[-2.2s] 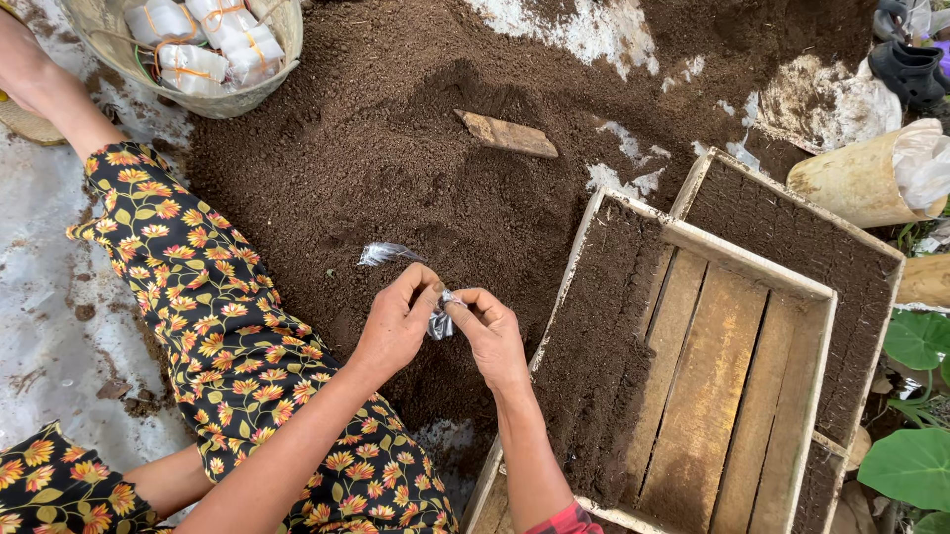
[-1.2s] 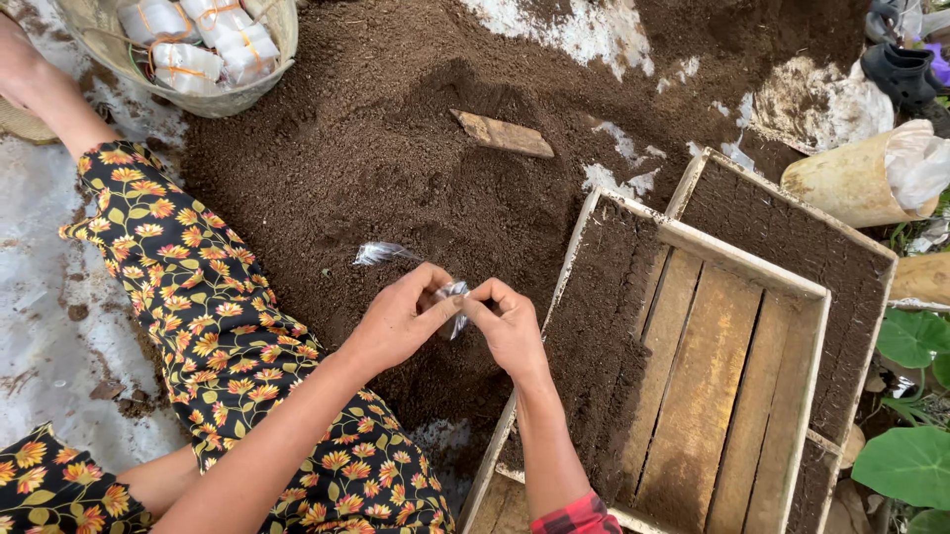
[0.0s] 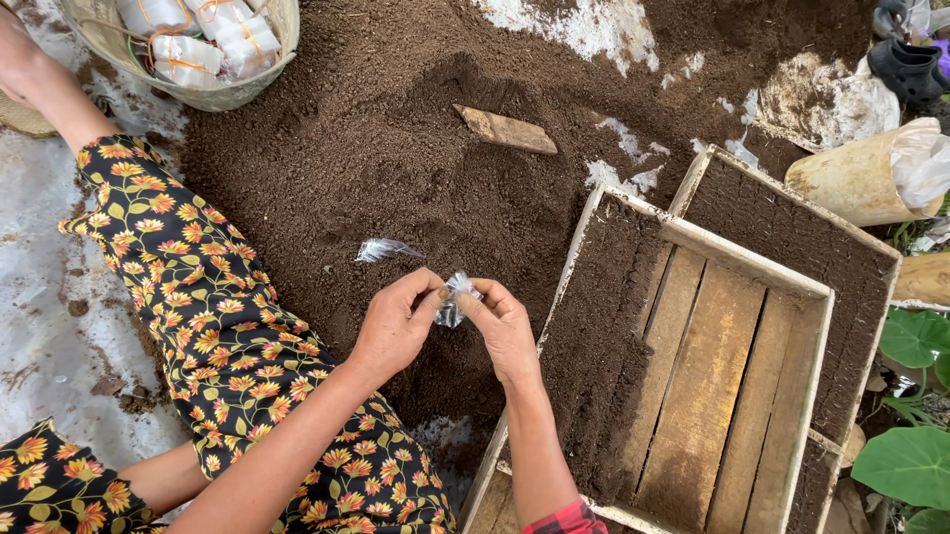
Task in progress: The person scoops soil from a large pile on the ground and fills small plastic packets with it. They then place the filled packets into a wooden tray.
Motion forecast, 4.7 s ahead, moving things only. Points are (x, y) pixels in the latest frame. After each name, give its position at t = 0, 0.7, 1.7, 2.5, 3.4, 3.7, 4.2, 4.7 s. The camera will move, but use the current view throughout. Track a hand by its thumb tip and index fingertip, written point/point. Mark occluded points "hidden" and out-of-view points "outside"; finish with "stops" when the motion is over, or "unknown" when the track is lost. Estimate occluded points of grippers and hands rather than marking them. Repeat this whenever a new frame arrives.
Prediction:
small clear plastic packet: (454, 300) (455, 296) (474, 286) (455, 294) (449, 301) (447, 303) (444, 306) (467, 301)
left hand: (441, 284)/(448, 299) (445, 290)/(450, 296) (440, 295)/(439, 303) (432, 292)/(429, 278) (446, 305)/(437, 295) (429, 301)/(419, 301) (428, 299)/(430, 314) (455, 298)/(470, 302)
right hand: (456, 294)/(458, 287) (445, 315)/(457, 302) (492, 292)/(492, 291) (471, 298)/(474, 300) (463, 316)/(454, 317) (429, 345)/(441, 337) (455, 312)/(450, 309) (514, 221)/(493, 219)

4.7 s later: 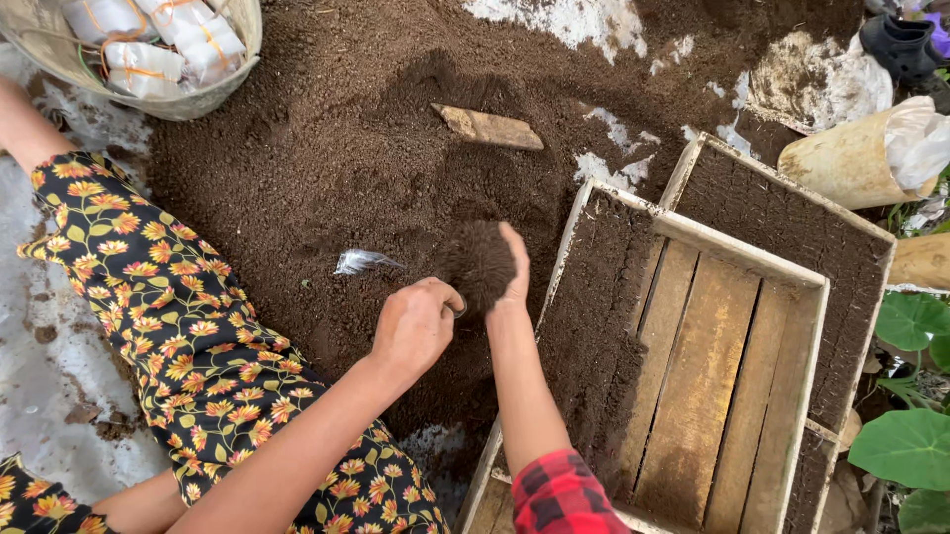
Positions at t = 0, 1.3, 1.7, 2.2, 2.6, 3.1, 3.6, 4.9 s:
small clear plastic packet: (454, 309) (451, 294) (449, 298) (457, 311) (544, 306) (625, 316) hidden hidden
left hand: (441, 306)/(458, 309) (434, 285)/(426, 294) (431, 310)/(431, 283) (438, 301)/(430, 298) (487, 311)/(469, 292) (373, 251)/(378, 244) (375, 259)/(379, 258) (393, 286)/(390, 273)
right hand: (500, 223)/(479, 220) (483, 272)/(477, 268) (467, 315)/(452, 297) (449, 327)/(455, 299) (554, 320)/(545, 293) (626, 323)/(625, 314) (379, 289)/(387, 248) (414, 328)/(414, 314)

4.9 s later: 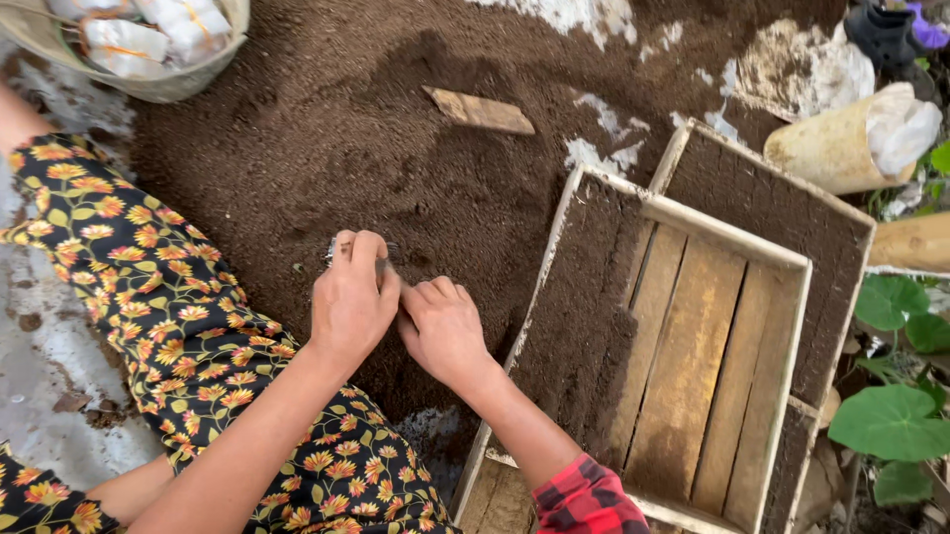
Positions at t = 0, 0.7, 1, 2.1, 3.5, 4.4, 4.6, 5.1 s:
small clear plastic packet: (387, 271) (430, 322) (446, 317) (432, 264) (448, 282) (623, 297) hidden hidden
left hand: (384, 272)/(380, 258) (414, 311)/(431, 318) (433, 323)/(445, 318) (415, 259)/(413, 272) (435, 275)/(426, 277) (391, 238)/(380, 238) (368, 257)/(380, 224) (362, 254)/(369, 223)
right hand: (404, 313)/(404, 300) (476, 295)/(490, 322) (493, 250)/(500, 261) (419, 294)/(443, 274) (452, 296)/(450, 269) (620, 303)/(617, 297) (611, 298)/(631, 283) (409, 262)/(411, 249)

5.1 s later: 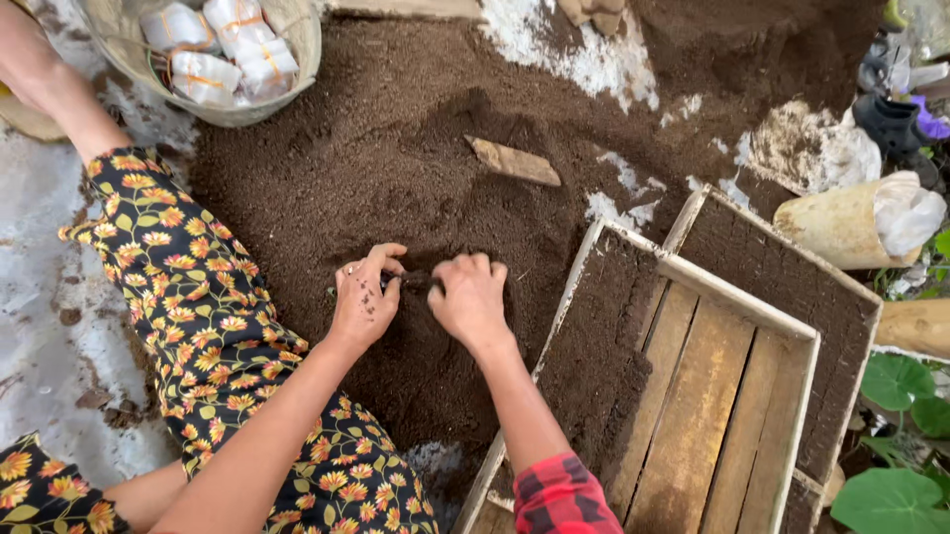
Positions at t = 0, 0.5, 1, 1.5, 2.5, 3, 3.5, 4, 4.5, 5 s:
small clear plastic packet: (416, 279) (415, 273) (453, 288) (443, 300) (473, 312) (486, 317) (463, 301) (456, 307) (486, 324) (659, 347)
left hand: (393, 280)/(403, 251) (393, 284)/(401, 254) (448, 287)/(453, 291) (442, 296)/(445, 289) (470, 339)/(469, 321) (474, 330)/(481, 312) (447, 288)/(444, 296) (449, 299)/(443, 294) (474, 328)/(464, 325) (404, 267)/(397, 238)
right hand: (436, 292)/(438, 280) (425, 291)/(435, 291) (453, 302)/(467, 298) (454, 347)/(455, 332) (545, 268)/(531, 255) (471, 345)/(472, 327) (502, 289)/(486, 297) (493, 298)/(490, 272) (484, 333)/(494, 301) (658, 353)/(659, 337)

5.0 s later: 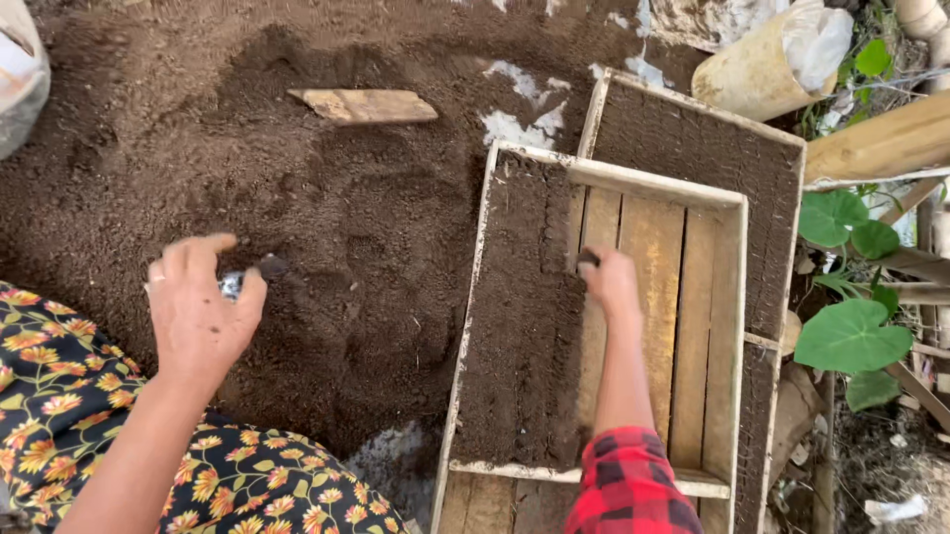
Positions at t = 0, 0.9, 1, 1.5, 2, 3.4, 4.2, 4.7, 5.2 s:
small clear plastic packet: hidden (253, 266) (258, 270) (281, 275) (322, 296) (336, 285) (350, 293) (384, 297) (578, 252)
left hand: (250, 272)/(229, 242) (245, 277)/(246, 263) (235, 282)/(222, 266) (270, 277)/(272, 308) (299, 285)/(316, 288) (316, 289)/(313, 295) (337, 293)/(329, 287) (370, 303)/(362, 299) (261, 273)/(249, 268)
right hand: (586, 270)/(584, 252) (257, 265)/(270, 262) (263, 271)/(281, 268) (308, 294)/(292, 285) (359, 147)/(373, 141) (360, 300)/(369, 276) (379, 274)/(376, 245) (378, 314)/(379, 267) (578, 255)/(574, 243)

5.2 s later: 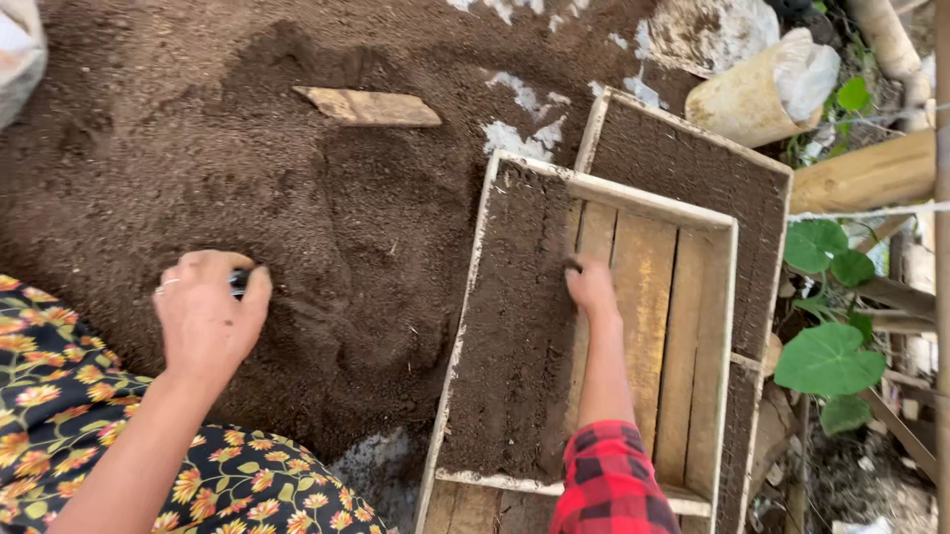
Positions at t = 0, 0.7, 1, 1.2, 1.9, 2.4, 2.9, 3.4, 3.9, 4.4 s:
small clear plastic packet: hidden hidden hidden hidden (288, 278) (328, 279) (330, 297) (329, 298) (325, 298) (337, 318)
left hand: (257, 272)/(245, 266) (266, 289)/(264, 273) (268, 288)/(267, 279) (263, 287)/(265, 273) (299, 290)/(291, 295) (294, 288)/(301, 292) (299, 283)/(308, 291) (319, 309)/(328, 308) (308, 291)/(303, 321) (319, 301)/(333, 311)
right hand: (573, 269)/(569, 257) (273, 294)/(250, 265) (326, 291)/(318, 264) (281, 280)/(276, 270) (295, 292)/(317, 289) (341, 271)/(352, 271) (341, 300)/(346, 298) (319, 319)/(342, 318) (347, 320)/(326, 310) (348, 319)/(340, 309)

